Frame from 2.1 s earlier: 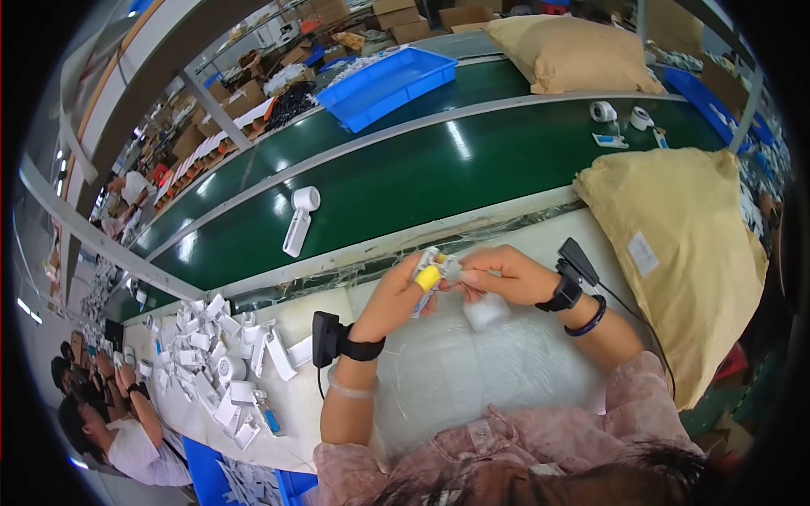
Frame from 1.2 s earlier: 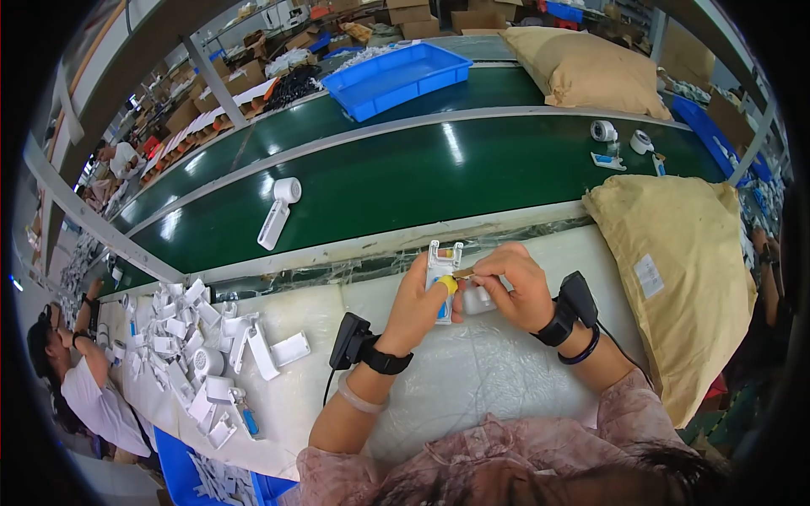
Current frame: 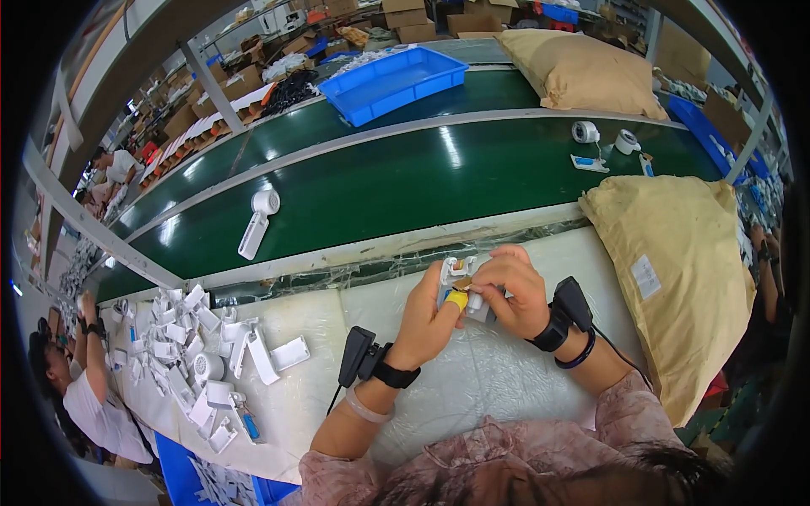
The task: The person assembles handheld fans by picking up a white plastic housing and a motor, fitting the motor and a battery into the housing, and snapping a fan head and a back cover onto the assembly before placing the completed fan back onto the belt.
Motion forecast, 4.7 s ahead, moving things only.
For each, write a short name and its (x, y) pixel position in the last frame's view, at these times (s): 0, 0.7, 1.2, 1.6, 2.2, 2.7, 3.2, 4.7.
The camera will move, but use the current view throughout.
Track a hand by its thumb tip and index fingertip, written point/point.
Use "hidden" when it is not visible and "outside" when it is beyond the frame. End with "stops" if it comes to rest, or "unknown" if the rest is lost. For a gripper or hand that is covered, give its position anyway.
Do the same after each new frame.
white handheld fan with blue battery: (461, 286) (461, 287) (465, 288) (467, 290) (470, 289) (471, 291) (438, 286) (455, 256)
left hand: (456, 296)/(464, 268) (457, 299)/(467, 273) (466, 294)/(465, 271) (462, 294)/(462, 276) (465, 299)/(469, 270) (467, 290)/(471, 283) (418, 259)/(435, 256) (421, 252)/(419, 249)
right hand: (478, 289)/(478, 284) (478, 289)/(478, 285) (479, 288)/(480, 284) (479, 291)/(478, 287) (478, 294)/(480, 287) (476, 295)/(477, 293) (472, 275)/(474, 247) (470, 268)/(483, 230)

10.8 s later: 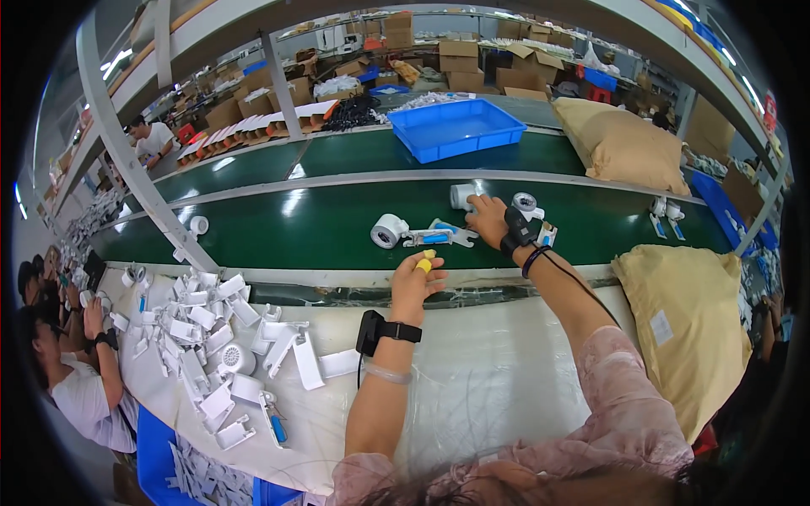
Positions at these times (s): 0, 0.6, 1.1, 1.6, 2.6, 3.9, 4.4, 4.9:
white handheld fan with blue battery: (461, 215) (545, 326) (552, 312) (521, 291) (540, 294) stops
left hand: (424, 261)/(430, 252) (533, 323)/(524, 270) (536, 322)/(517, 275) (498, 285)/(504, 283) (513, 314)/(516, 282) (518, 315)/(518, 288) (523, 317)/(522, 290) (521, 304)/(521, 298)
right hand: (476, 225)/(470, 219) (534, 286)/(535, 290) (528, 290)/(531, 293) (533, 298)/(535, 290) (532, 306)/(535, 299) stops

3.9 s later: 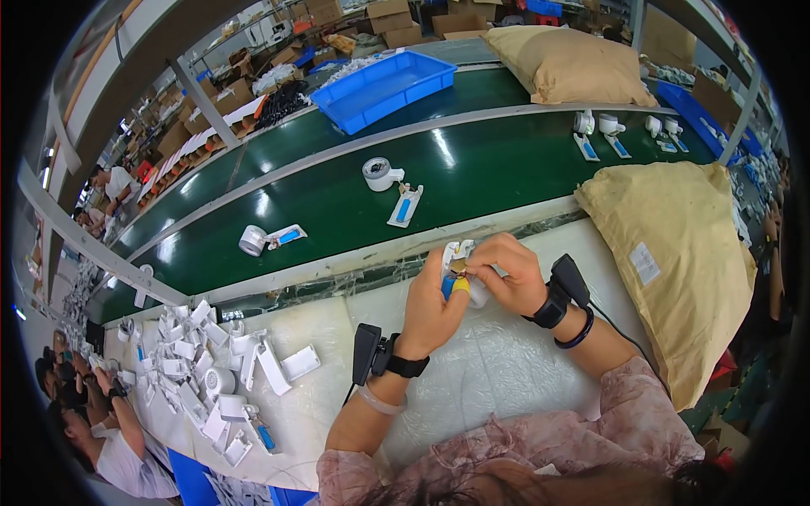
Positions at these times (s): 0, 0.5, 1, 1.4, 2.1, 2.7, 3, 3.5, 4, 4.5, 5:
white handheld fan with blue battery: (459, 272) (459, 272) (460, 270) (458, 272) (456, 269) (439, 254) (428, 209) (403, 183) stops
white handheld fan with blue battery: (396, 190) (396, 190) (396, 190) (396, 190) (396, 190) (396, 190) (396, 190) (327, 208) (391, 217) (482, 291) (466, 266)
left hand: (462, 283)/(456, 252) (466, 285)/(460, 253) (461, 270)/(463, 262) (459, 270)/(462, 258) (451, 265)/(459, 257) (421, 249)/(427, 246) (383, 244)/(379, 235) (339, 229)/(327, 220) (365, 259)/(365, 231) (424, 330)/(429, 298) (424, 285)/(415, 256)
right hand: (474, 270)/(474, 264) (474, 271)/(474, 263) (475, 270)/(476, 263) (475, 271)/(476, 265) (470, 277)/(470, 250) (455, 271)/(451, 235) (441, 217)/(454, 174) (456, 289)/(446, 264) (456, 292)/(446, 253) (463, 302)/(452, 286) (465, 311)/(457, 301)

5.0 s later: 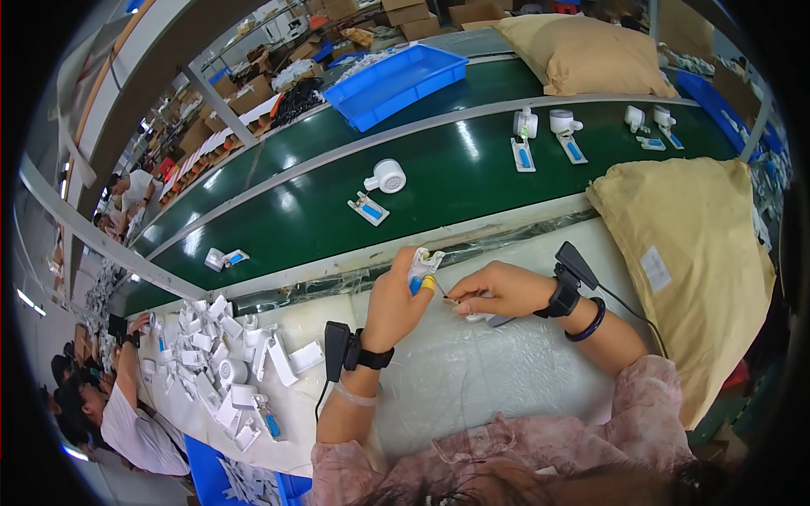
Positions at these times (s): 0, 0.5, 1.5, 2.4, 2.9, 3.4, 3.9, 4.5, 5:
white handheld fan with blue battery: (435, 280) (419, 274) (426, 278) (427, 281) (428, 282) (432, 282) (429, 278) (353, 217) (275, 236)
white handheld fan with blue battery: (523, 140) (523, 140) (523, 140) (523, 140) (523, 140) (523, 140) (523, 140) (523, 140) (429, 163)
left hand: (426, 285)/(417, 256) (436, 272)/(437, 259) (450, 296)/(453, 267) (455, 297)/(451, 270) (455, 297)/(454, 273) (450, 284)/(456, 277) (440, 278)/(448, 276) (324, 215)/(308, 206) (423, 185)/(395, 178)
right hand: (465, 313)/(458, 302) (469, 267)/(475, 261) (467, 284)/(464, 278) (467, 284)/(465, 280) (466, 284)/(465, 278) (467, 284)/(466, 278) (460, 285)/(461, 277) (453, 283)/(448, 257) (455, 283)/(446, 266)

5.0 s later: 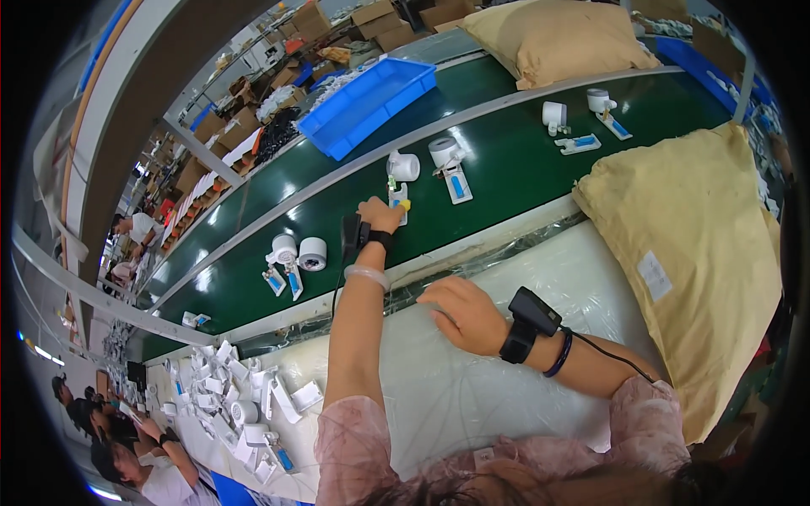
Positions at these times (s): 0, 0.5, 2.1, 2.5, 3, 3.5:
white handheld fan with blue battery: (400, 188) (395, 212) (397, 317) (407, 315) (420, 315) (427, 315)
left hand: (403, 208)/(376, 204) (400, 237)/(395, 222) (406, 306)/(412, 284) (424, 319)/(420, 285) (428, 327)/(426, 292) (433, 324)/(428, 295)
right hand: (437, 315)/(424, 299) (446, 298)/(434, 275) (443, 302)/(443, 292) (447, 307)/(442, 305) stops

